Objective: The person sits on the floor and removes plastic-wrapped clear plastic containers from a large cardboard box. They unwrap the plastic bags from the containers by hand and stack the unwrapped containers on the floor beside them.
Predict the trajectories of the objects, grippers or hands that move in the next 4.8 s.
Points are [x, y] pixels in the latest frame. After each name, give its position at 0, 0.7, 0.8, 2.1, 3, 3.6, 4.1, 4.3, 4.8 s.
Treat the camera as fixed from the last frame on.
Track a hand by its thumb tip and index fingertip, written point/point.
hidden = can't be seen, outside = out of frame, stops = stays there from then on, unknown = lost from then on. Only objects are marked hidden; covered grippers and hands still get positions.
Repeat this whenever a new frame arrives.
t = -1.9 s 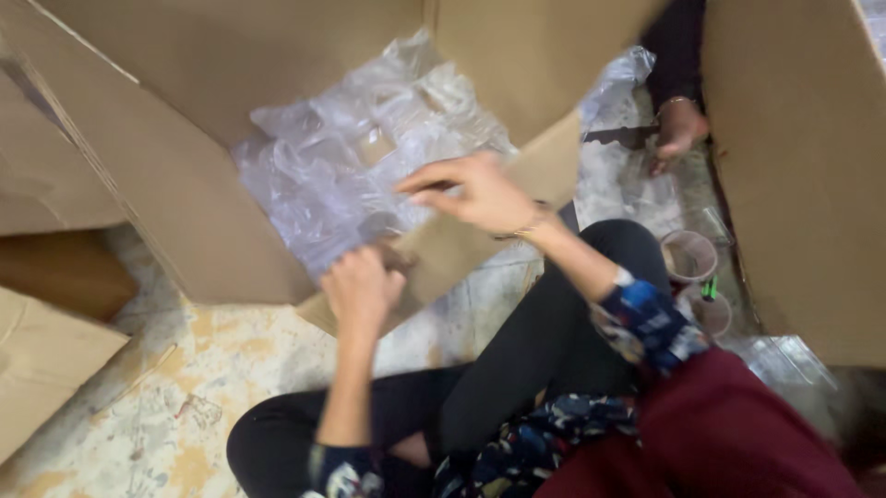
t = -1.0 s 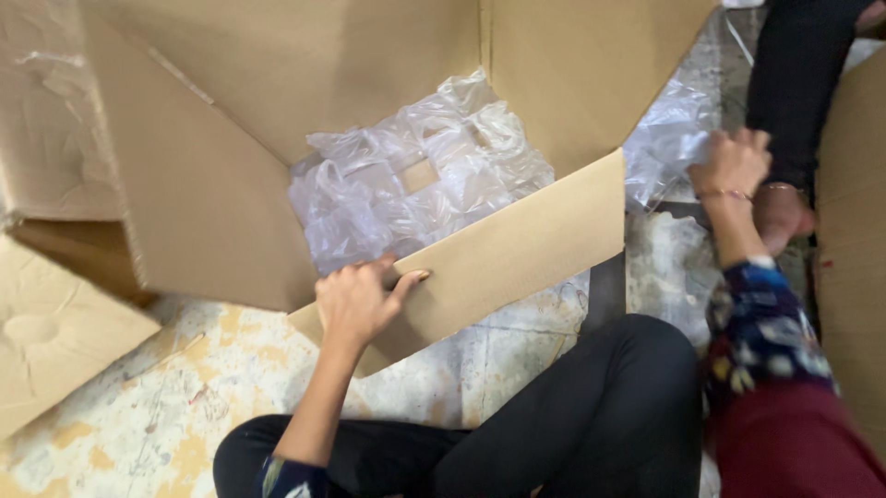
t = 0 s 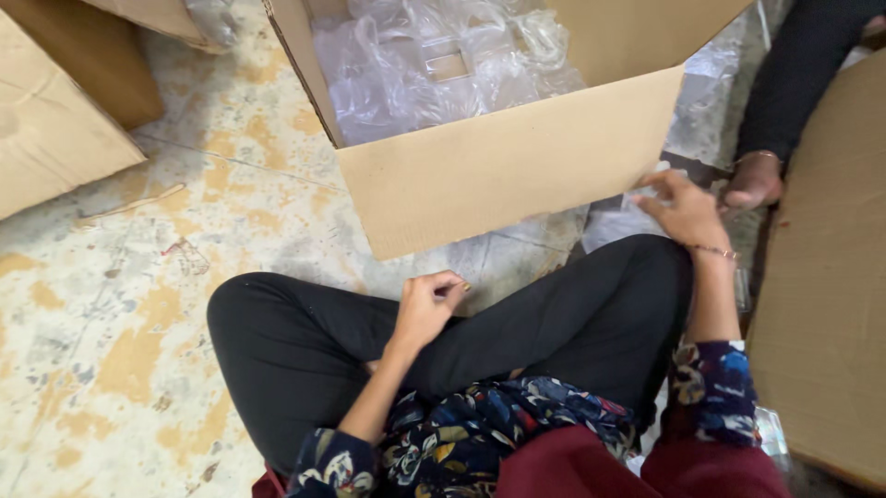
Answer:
clear plastic container: hidden hidden hidden [463, 279] [386, 225] [383, 267] [377, 274] [393, 271] [383, 265]
clear plastic wrapping bag: [637, 208] [598, 230] [593, 233] [459, 267] [447, 256] [430, 287] [488, 285] [501, 267] [482, 249]
left hand: [464, 286]/[464, 283] [463, 311]/[469, 309] [463, 309]/[467, 308] [447, 278]/[454, 270] [328, 236]/[315, 167] [362, 283]/[352, 241] [361, 302]/[360, 266] [371, 294]/[372, 258] [379, 291]/[392, 259]
right hand: [634, 200]/[648, 180] [615, 219]/[609, 212] [620, 222]/[618, 217] [484, 222]/[488, 212] [488, 254]/[473, 194] [472, 286]/[462, 245] [530, 283]/[520, 251] [539, 270]/[544, 245] [496, 256]/[486, 213]

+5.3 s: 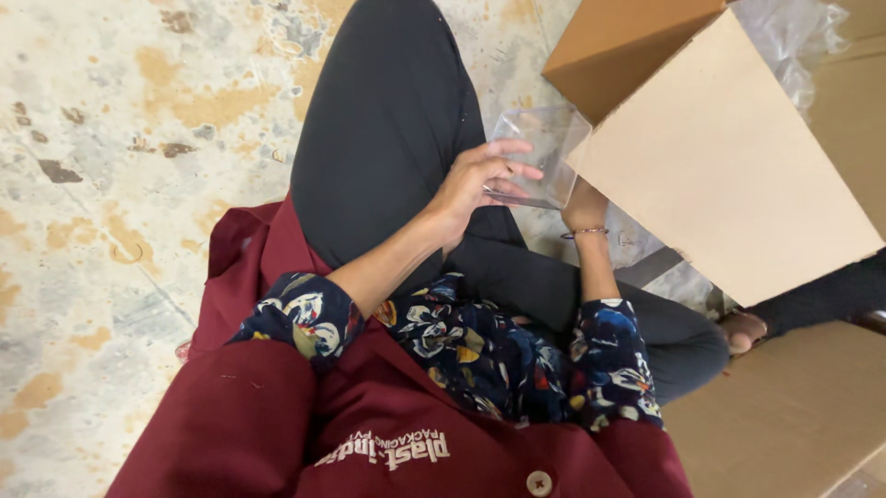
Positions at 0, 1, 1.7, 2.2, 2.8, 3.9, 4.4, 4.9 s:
clear plastic container: [536, 158] [524, 177] [529, 169] [548, 222] [547, 225] [488, 261] [492, 268] [492, 268]
clear plastic wrapping bag: [565, 214] [552, 223] [522, 233] [584, 204] [571, 217] [582, 260] [581, 243] [521, 177]
left hand: [508, 166]/[528, 149] [514, 212]/[517, 171] [523, 202]/[523, 167] [537, 261]/[559, 176] [554, 254]/[564, 179] [528, 195]/[533, 227] [524, 246]/[519, 242] [555, 222]/[544, 231]
right hand: [555, 179]/[573, 150] [593, 225]/[594, 196] [484, 255]/[560, 198] [561, 219]/[613, 176] [568, 225]/[592, 188] [650, 259]/[640, 252] [653, 247]/[650, 238] [604, 248]/[635, 232]

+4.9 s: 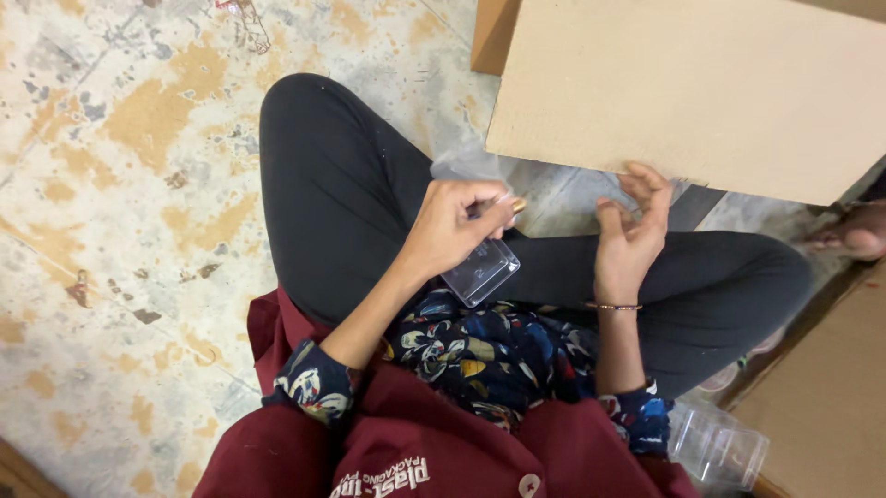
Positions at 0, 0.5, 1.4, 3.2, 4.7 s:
clear plastic container: [480, 268] [480, 268] [483, 269] [653, 318] [655, 280]
clear plastic wrapping bag: [473, 173] [407, 188] [374, 212] hidden [564, 231]
left hand: [514, 201]/[511, 214] [397, 119]/[411, 138] [470, 247]/[474, 222] unknown
right hand: [607, 201]/[632, 171] [513, 194]/[521, 161] [498, 164]/[514, 134] [547, 249]/[585, 205] [618, 278]/[627, 227]

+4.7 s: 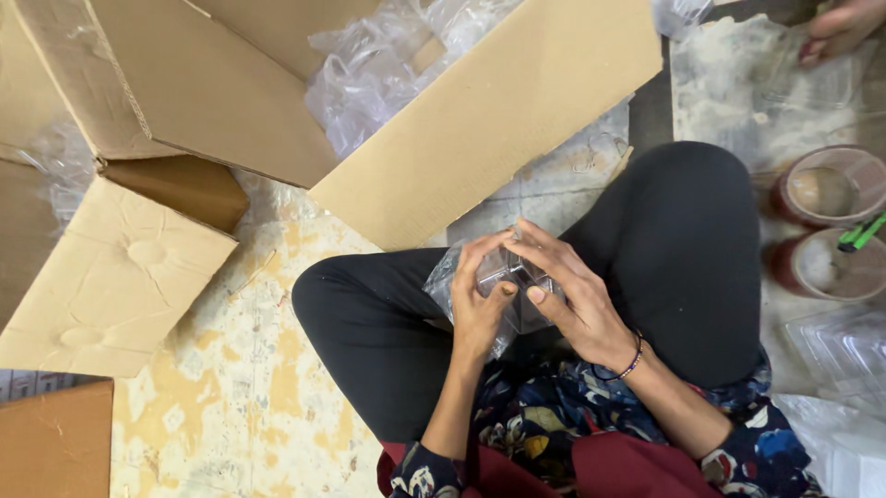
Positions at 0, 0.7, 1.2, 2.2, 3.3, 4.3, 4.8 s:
clear plastic container: [518, 284] [515, 288] [514, 279] [557, 290] [535, 318] [485, 305] [526, 246]
clear plastic wrapping bag: [464, 290] [477, 306] [473, 307] [455, 320] [463, 287] [417, 291] [488, 253]
left hand: [520, 286]/[508, 236] [510, 261]/[514, 238] [508, 252]/[514, 234] [413, 260]/[468, 259] [432, 320]/[450, 299] [465, 339]/[462, 282] [525, 361]/[542, 337]
right hand: [528, 290]/[514, 246] [522, 273]/[506, 244] [515, 264]/[510, 215] [571, 263]/[532, 261] [542, 345]/[540, 284] [496, 326]/[496, 283] [539, 240]/[549, 218]

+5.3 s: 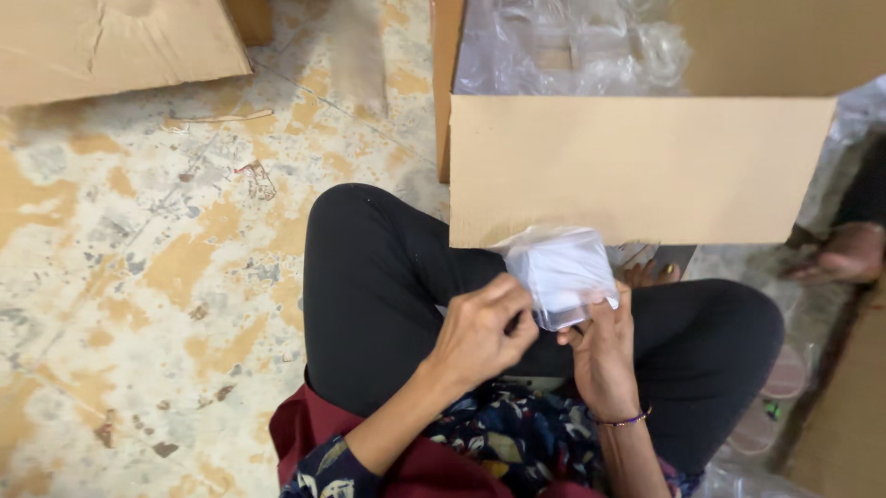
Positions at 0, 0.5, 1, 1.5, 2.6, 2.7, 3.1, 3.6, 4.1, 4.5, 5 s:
large open cardboard box: [644, 104] [644, 104] [644, 104] [644, 104] [644, 104] [644, 104] [630, 15] [673, 41] stops
clear plastic container: [568, 279] [680, 57] hidden hidden [607, 71] [678, 128] [696, 194] [579, 207] [573, 191] [528, 159] [520, 181]
clear plastic wrapping bag: [559, 273] [672, 51] hidden hidden [596, 78] [665, 131] [690, 191] [566, 215] [566, 210] [528, 167] [518, 197]
small crumpled plastic bag: [357, 58] [357, 58] hidden hidden [425, 86] [479, 124] [581, 88] [487, 95] [547, 104] [516, 81] [537, 111]
left hand: [529, 317]/[527, 311] [465, 148]/[458, 155] [461, 89]/[453, 96] [439, 82]/[442, 88] [458, 151]/[470, 137] [518, 181]/[528, 157] [575, 175]/[565, 149] [531, 169]/[535, 156] [565, 193]/[565, 142] [519, 146]/[517, 98] [524, 183]/[528, 130]
right hand: [599, 298]/[595, 285] [705, 82]/[737, 57] [553, 8]/outside [509, 14]/outside [640, 44]/[649, 3] [705, 116]/[702, 70] [737, 177]/[721, 157] [604, 178]/[617, 163] [601, 176]/[628, 157] [585, 186]/[562, 166] [557, 190]/[551, 176]

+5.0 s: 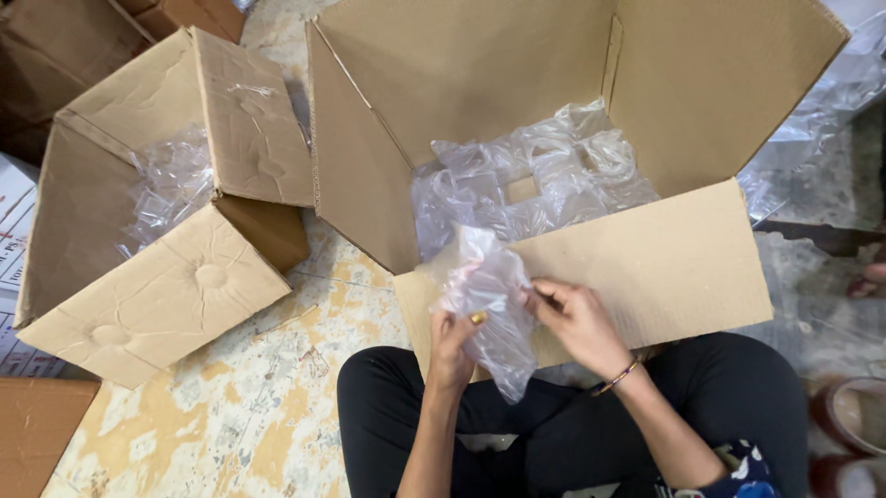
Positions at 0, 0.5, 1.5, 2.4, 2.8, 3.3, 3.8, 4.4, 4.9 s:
clear plastic container: [487, 307] [486, 336] [491, 354] [482, 355] [474, 347] [482, 356] [537, 330] [516, 348] [511, 327]
clear plastic wrapping bag: [490, 321] [490, 349] [494, 365] [468, 356] [469, 348] [481, 360] [536, 331] [519, 350] [519, 330]
small crumpled plastic bag: [468, 256] [447, 257] [458, 262] [422, 298] [426, 286] [457, 280] [446, 250] hidden hidden
left hand: [476, 316]/[477, 266] [505, 353]/[483, 278] [492, 372]/[485, 302] [380, 355]/[366, 372] [411, 361]/[409, 347] [438, 320]/[440, 328] [414, 326]/[406, 329] [445, 309]/[435, 283] [526, 347]/[497, 311]
right hand: [528, 301]/[522, 287] [514, 337]/[498, 297] [506, 319]/[508, 320] [517, 334]/[498, 310] [506, 336]/[487, 313] [500, 350]/[485, 325] [547, 283]/[533, 279] [541, 281]/[526, 286] [559, 278]/[546, 278]

